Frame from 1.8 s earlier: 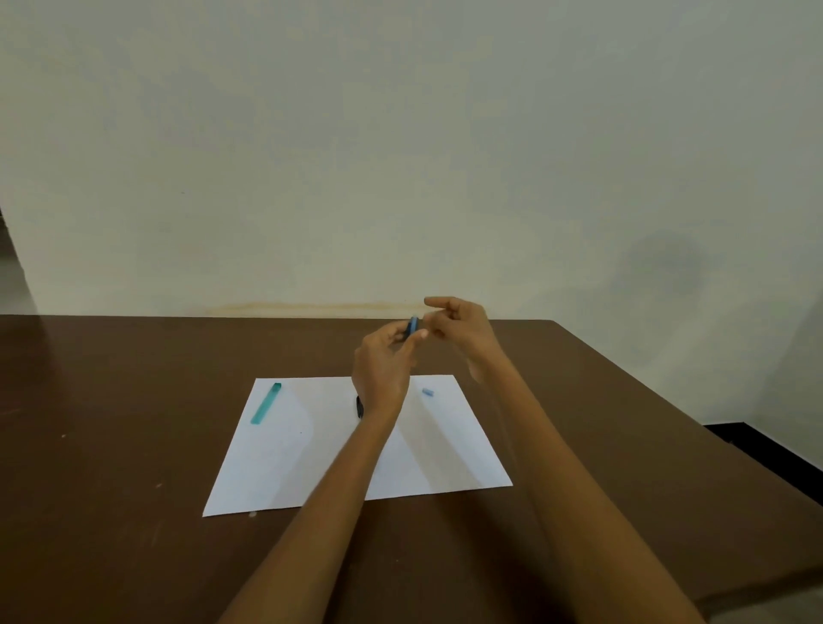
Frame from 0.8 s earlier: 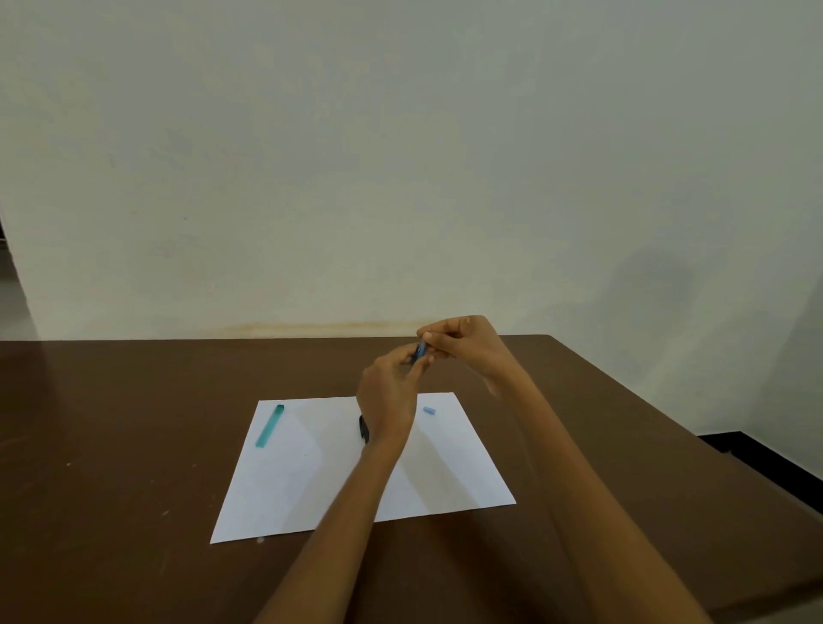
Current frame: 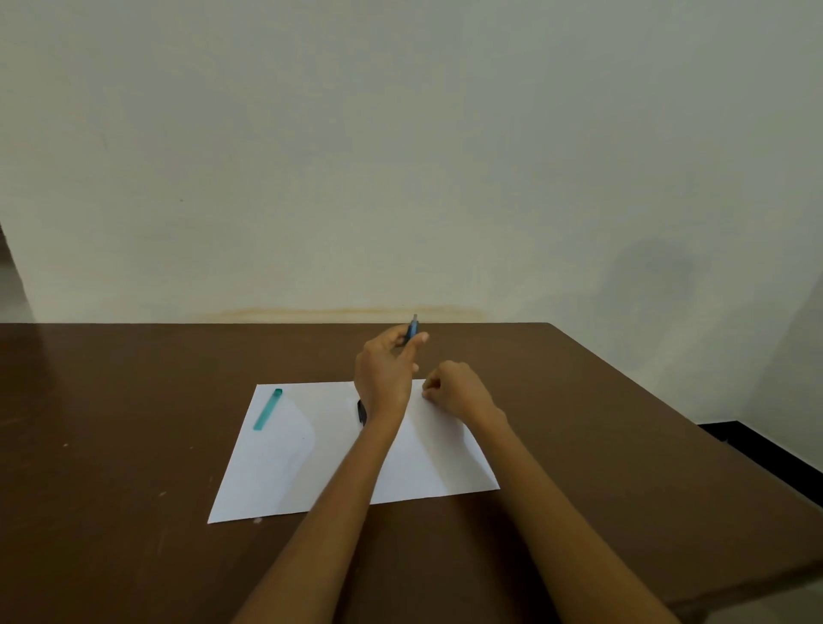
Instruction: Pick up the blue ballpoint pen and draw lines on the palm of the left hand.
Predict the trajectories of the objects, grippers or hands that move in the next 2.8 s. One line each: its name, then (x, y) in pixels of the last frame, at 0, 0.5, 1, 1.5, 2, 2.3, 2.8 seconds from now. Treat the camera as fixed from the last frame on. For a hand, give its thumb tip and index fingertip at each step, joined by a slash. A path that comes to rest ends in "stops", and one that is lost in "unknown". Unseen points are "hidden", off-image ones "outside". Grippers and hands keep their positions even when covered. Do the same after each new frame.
blue mechanical pencil: (410, 332) (417, 333) (419, 334) (423, 336) (417, 339) (431, 356) (474, 362)
small light blue pencil cap: (426, 394) (429, 300) (426, 314) (428, 326) hidden hidden hidden
left hand: (424, 331)/(419, 331) (429, 332)/(424, 327) (432, 331)/(427, 329) (433, 334)/(426, 330) (428, 332)/(428, 328) (424, 326)/(435, 342) (377, 359)/(414, 354)
right hand: (428, 388)/(427, 389) (434, 294)/(429, 290) (424, 302)/(421, 302) (424, 311)/(424, 313) (414, 320)/(419, 327) (439, 302)/(433, 315) (502, 328)/(494, 340)

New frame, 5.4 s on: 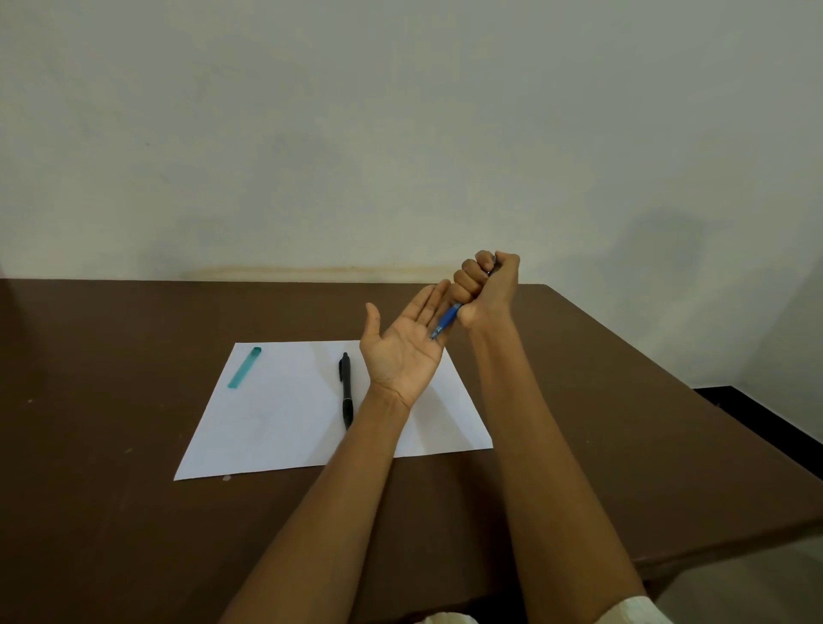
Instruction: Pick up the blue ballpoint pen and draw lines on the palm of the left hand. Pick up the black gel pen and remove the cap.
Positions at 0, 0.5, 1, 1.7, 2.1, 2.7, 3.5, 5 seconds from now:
blue mechanical pencil: hidden hidden (465, 298) (451, 346) (424, 386) stops
black mechanical pencil: (346, 390) (346, 390) (346, 390) (346, 390) (346, 390) (346, 390) (307, 382) (320, 384)
left hand: (375, 301)/(436, 292) (375, 301)/(433, 293) (378, 299)/(437, 293) (393, 306)/(399, 305) (397, 314)/(394, 323) (366, 333)/(369, 336) (329, 340)/(334, 345) (341, 342)/(342, 343)

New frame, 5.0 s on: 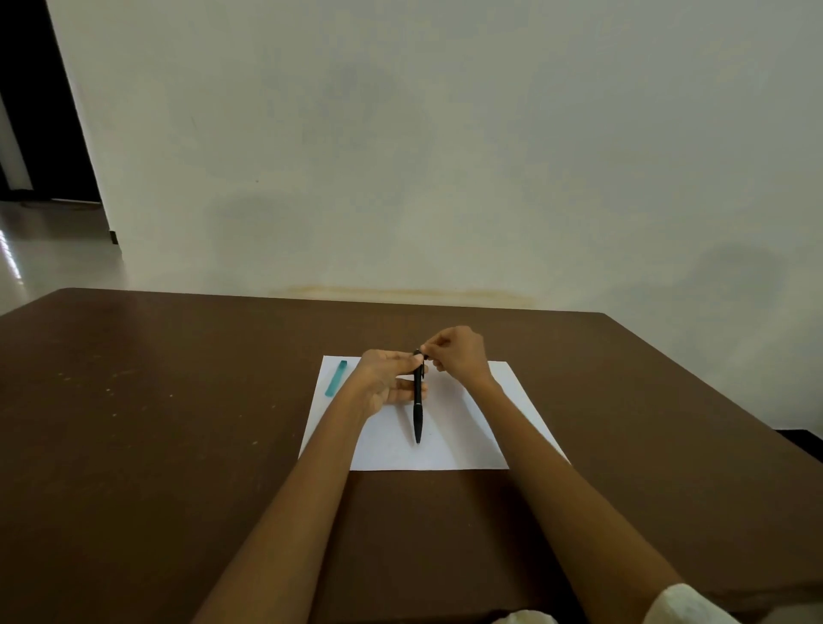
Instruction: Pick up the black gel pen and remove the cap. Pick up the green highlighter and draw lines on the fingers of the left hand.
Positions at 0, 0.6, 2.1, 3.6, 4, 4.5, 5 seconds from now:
black mechanical pencil: (418, 398) (423, 400) (427, 402) (425, 433) stops
teal pencil lead tube: (336, 378) (336, 378) (336, 378) hidden (351, 357) (320, 374) (315, 362)
left hand: (423, 360)/(423, 362) (423, 362)/(424, 364) (420, 362)/(419, 357) (358, 357)/(343, 351) (349, 356)/(341, 358) (346, 348)/(340, 342) (325, 335)/(320, 333)
right hand: (426, 345)/(424, 352) (421, 341)/(420, 348) (452, 347)/(453, 353) (423, 366)/(425, 370) (374, 356)/(371, 362) (344, 339)/(344, 346) (341, 359)/(348, 359)

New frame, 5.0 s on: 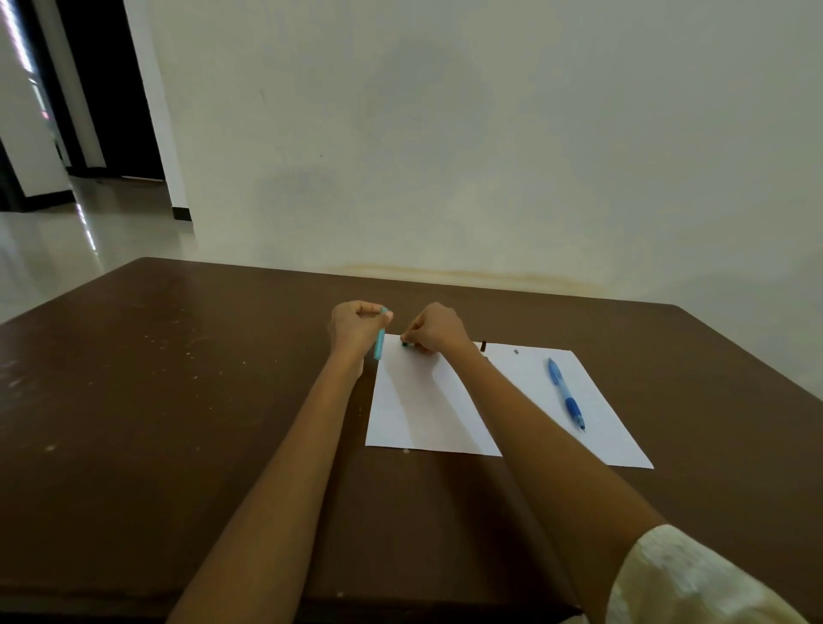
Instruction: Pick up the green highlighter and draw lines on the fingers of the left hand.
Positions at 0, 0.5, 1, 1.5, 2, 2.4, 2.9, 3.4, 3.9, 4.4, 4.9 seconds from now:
teal pencil lead tube: (379, 338) (389, 311) (453, 322) (439, 330) (474, 326) (490, 327) (470, 323) (419, 301) (391, 317) (400, 312) (401, 314)
small teal tube cap: (405, 344) (406, 342) (406, 342) (406, 342) (406, 342) (406, 342) (406, 342) (406, 342) (403, 348) (412, 301) (412, 306)
left hand: (389, 312)/(383, 310) (397, 306)/(388, 303) (408, 300)/(425, 305) (384, 333)/(428, 317) (433, 346)/(430, 324) (426, 362)/(429, 318) (444, 332)/(427, 302) (414, 302)/(416, 288) (385, 301)/(387, 294) (404, 307)/(409, 300) (405, 312)/(409, 302)
right hand: (402, 337)/(407, 337) (399, 315)/(401, 340) (451, 315)/(439, 320) (438, 309)/(431, 333) (479, 315)/(460, 321) (496, 318)/(480, 321) (477, 315)/(468, 320) (426, 293)/(409, 306) (404, 342)/(412, 345) (413, 284)/(416, 287) (416, 296)/(415, 300)

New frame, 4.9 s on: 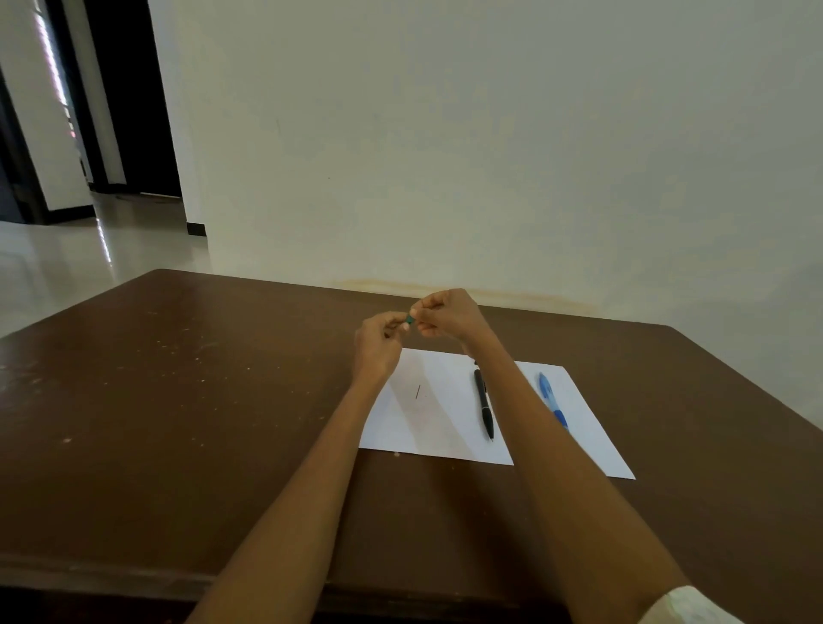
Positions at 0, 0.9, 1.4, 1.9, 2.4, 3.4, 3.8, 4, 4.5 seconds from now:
teal pencil lead tube: (399, 327) (404, 328) (401, 355) (392, 373) stops
left hand: (403, 325)/(407, 316) (407, 326)/(411, 319) (409, 331)/(409, 329) (396, 355)/(392, 366) (426, 394)/(425, 380) (422, 398)/(417, 387) (425, 399)/(428, 383) (424, 398)/(426, 386) (424, 400)/(418, 384)
right hand: (414, 310)/(413, 314) (412, 312)/(410, 317) (405, 326)/(405, 331) (395, 350)/(397, 351) (445, 370)/(438, 368) (439, 375)/(434, 372) (439, 376)/(432, 375) (438, 375)/(431, 377) (431, 376)/(429, 376)

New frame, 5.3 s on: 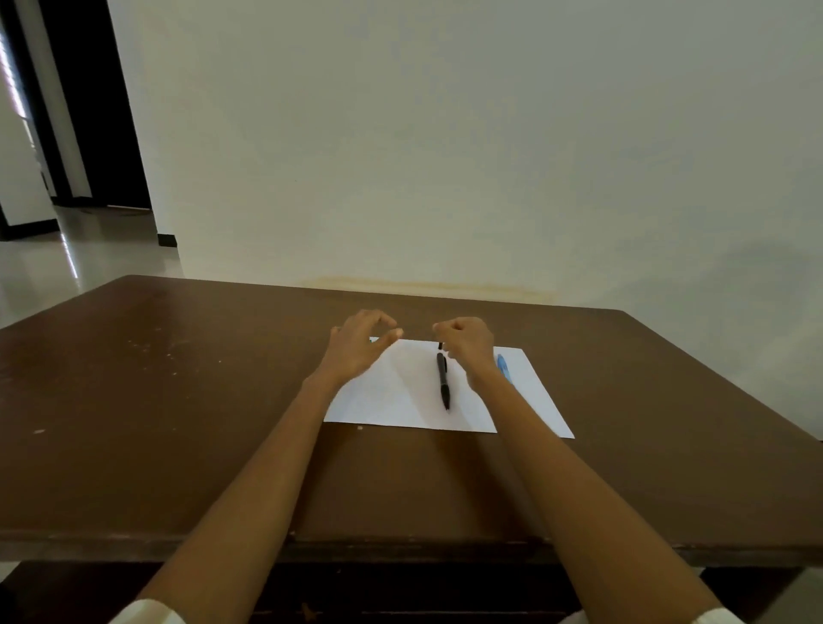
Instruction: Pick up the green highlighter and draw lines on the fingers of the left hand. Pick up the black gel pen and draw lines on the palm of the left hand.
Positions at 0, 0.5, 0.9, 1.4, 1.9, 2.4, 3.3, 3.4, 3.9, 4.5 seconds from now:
black mechanical pencil: (444, 381) (445, 383) (426, 359) (420, 309) (422, 310) (422, 310) (417, 288) stops
left hand: (400, 330)/(395, 329) (448, 362)/(432, 354) (446, 332)/(438, 335) (435, 311)/(431, 306) (436, 313)/(432, 309) (432, 312)/(431, 310) (429, 290)/(425, 289) (432, 294)/(428, 294) (437, 296)/(433, 294) (431, 292)/(430, 288)
right hand: (441, 328)/(439, 346) (481, 326)/(475, 326) (471, 308)/(466, 309) (455, 287)/(450, 286) (452, 291)/(448, 290) (443, 298)/(436, 300) (492, 340)/(477, 350) (482, 340)/(476, 345) (456, 308)/(456, 313) (436, 272)/(428, 276)

